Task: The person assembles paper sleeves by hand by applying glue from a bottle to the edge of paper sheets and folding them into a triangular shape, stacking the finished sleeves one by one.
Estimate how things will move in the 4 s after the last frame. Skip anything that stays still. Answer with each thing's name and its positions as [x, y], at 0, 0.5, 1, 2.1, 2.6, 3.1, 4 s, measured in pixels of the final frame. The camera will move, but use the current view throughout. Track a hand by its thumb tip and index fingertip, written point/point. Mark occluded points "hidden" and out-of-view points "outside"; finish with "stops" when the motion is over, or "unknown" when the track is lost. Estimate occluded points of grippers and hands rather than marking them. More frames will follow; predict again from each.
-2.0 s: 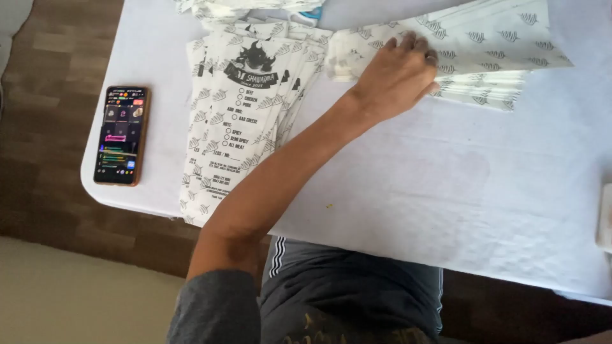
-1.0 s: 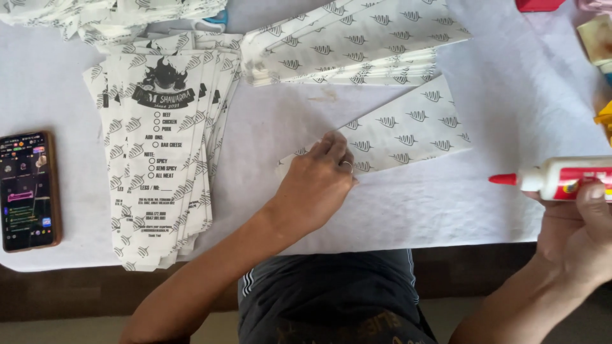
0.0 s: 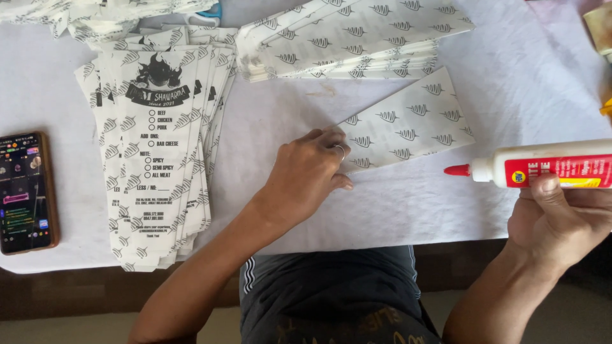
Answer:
white glue bottle with red nozzle: [545, 166] [535, 165] [498, 155] [414, 163] [379, 161] hidden hidden
printed paper sleeve: [392, 127] [394, 125] [394, 128] [385, 123] [380, 113] [390, 130] [390, 129]
left hand: [347, 188]/[341, 159] [342, 162]/[333, 165] [339, 142]/[334, 139] [329, 129]/[323, 143] [328, 133]/[321, 144] [348, 205]/[359, 174] [343, 168]/[329, 156]
right hand: [544, 176]/[574, 153] [521, 177]/[560, 151] [476, 159]/[523, 158] [408, 174]/[445, 164] [388, 171]/[407, 168] unknown

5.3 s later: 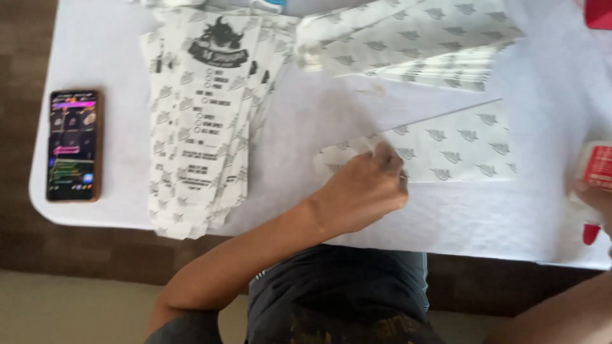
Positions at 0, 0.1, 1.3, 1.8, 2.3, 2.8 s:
white glue bottle with red nozzle: hidden [599, 180] [605, 229] [595, 222] [525, 194] outside
printed paper sleeve: [430, 148] [434, 147] [437, 149] [444, 146] [446, 147] [455, 140]
left hand: [374, 180]/[381, 188] [368, 176]/[374, 190] [369, 167]/[381, 199] [383, 170]/[386, 197] [404, 149]/[385, 154] [402, 141]/[391, 145]

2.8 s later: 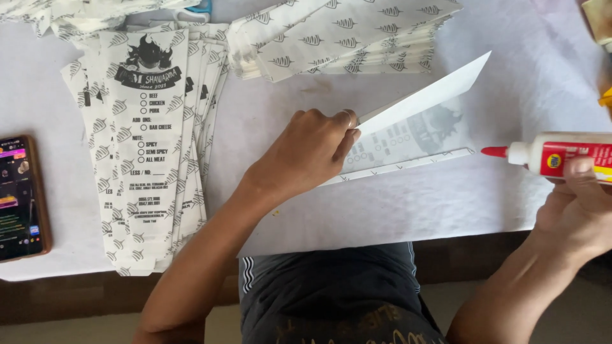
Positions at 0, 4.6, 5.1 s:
printed paper sleeve: [354, 33] [354, 33] [348, 15]
left hand: [353, 133]/[343, 139] [260, 103]/[238, 80] [284, 59]/[302, 67]

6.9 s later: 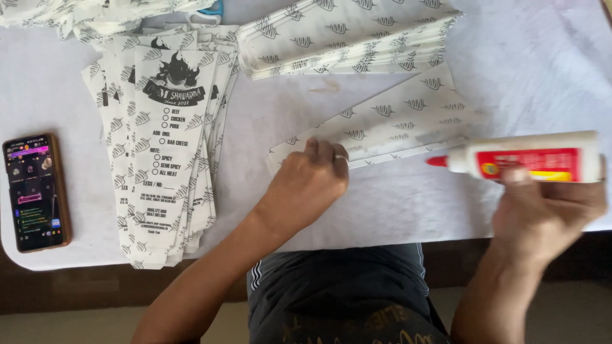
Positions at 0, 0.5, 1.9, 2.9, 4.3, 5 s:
white glue bottle with red nozzle: [526, 159] [546, 145] [480, 137] [571, 154] [569, 148] [554, 172]
printed paper sleeve: [349, 29] [349, 29] [349, 29] [349, 29] [390, 138] [398, 137]
left hand: [309, 158]/[327, 149] [329, 142]/[319, 146] [315, 167]/[329, 152] [344, 160]/[317, 132] [327, 177]/[327, 168] [342, 185]/[333, 178]
right hand: [509, 165]/[543, 158] [526, 145]/[560, 143] [480, 142]/[504, 137] [461, 172]/[491, 141] [562, 152]/[560, 156] [558, 180]/[589, 142]

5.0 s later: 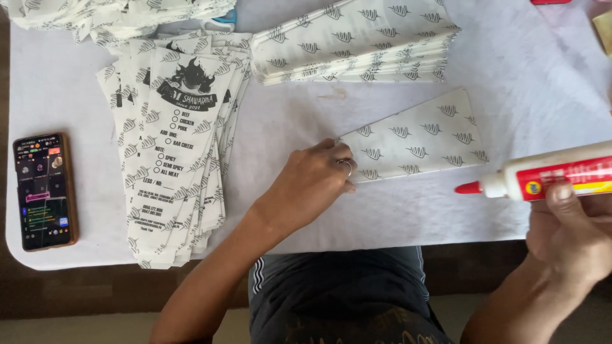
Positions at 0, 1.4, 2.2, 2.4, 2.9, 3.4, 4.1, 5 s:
white glue bottle with red nozzle: [555, 176] [566, 166] [409, 159] [561, 164] [593, 165] stops
printed paper sleeve: [406, 141] [408, 137] [398, 129] [410, 139] [413, 140] [409, 144] [231, 108] hidden
printed paper sleeve: [354, 31] [354, 31] [354, 31] [354, 31] [354, 31] [354, 31] [371, 25] [392, 133]
left hand: [351, 187]/[342, 180] [342, 157]/[341, 161] [337, 157]/[342, 160] [340, 191]/[350, 183] [347, 193]/[353, 190] [359, 176]/[336, 134] [174, 171]/[168, 165] [324, 175]/[341, 167]
right hand: [558, 184]/[586, 149] [551, 166]/[583, 159] [415, 167]/[428, 175] [592, 162]/[581, 164] [375, 210]/[389, 165] [485, 184]/[508, 154] [385, 61]/[369, 36] [559, 162]/[583, 172]

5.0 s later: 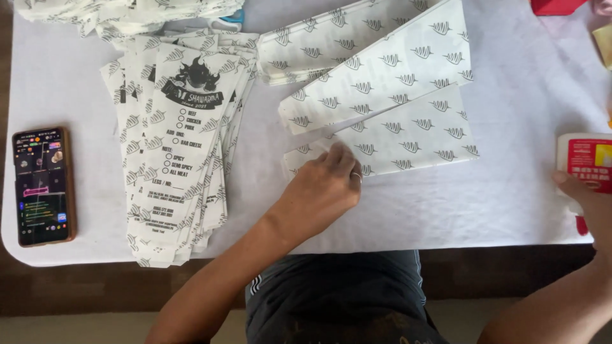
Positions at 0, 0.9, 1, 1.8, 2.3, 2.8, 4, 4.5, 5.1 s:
white glue bottle with red nozzle: [586, 170] [536, 167] [536, 168] [509, 160] [564, 155] [392, 167] [588, 156] stops
left hand: [328, 176]/[345, 169] [346, 180]/[341, 175] [346, 181]/[342, 172] [337, 160]/[336, 160] [339, 160]/[337, 160] [337, 150]/[336, 154] [338, 175]/[344, 179] [345, 181]/[358, 175] [362, 165]/[337, 142]
right hand: [557, 169]/[580, 180] [529, 179]/[548, 155] [530, 182]/[551, 157] [489, 168]/[529, 165] [550, 157]/[586, 146] [386, 177]/[415, 164] [430, 169]/[429, 164] [428, 169]/[422, 161] [480, 172]/[507, 144]

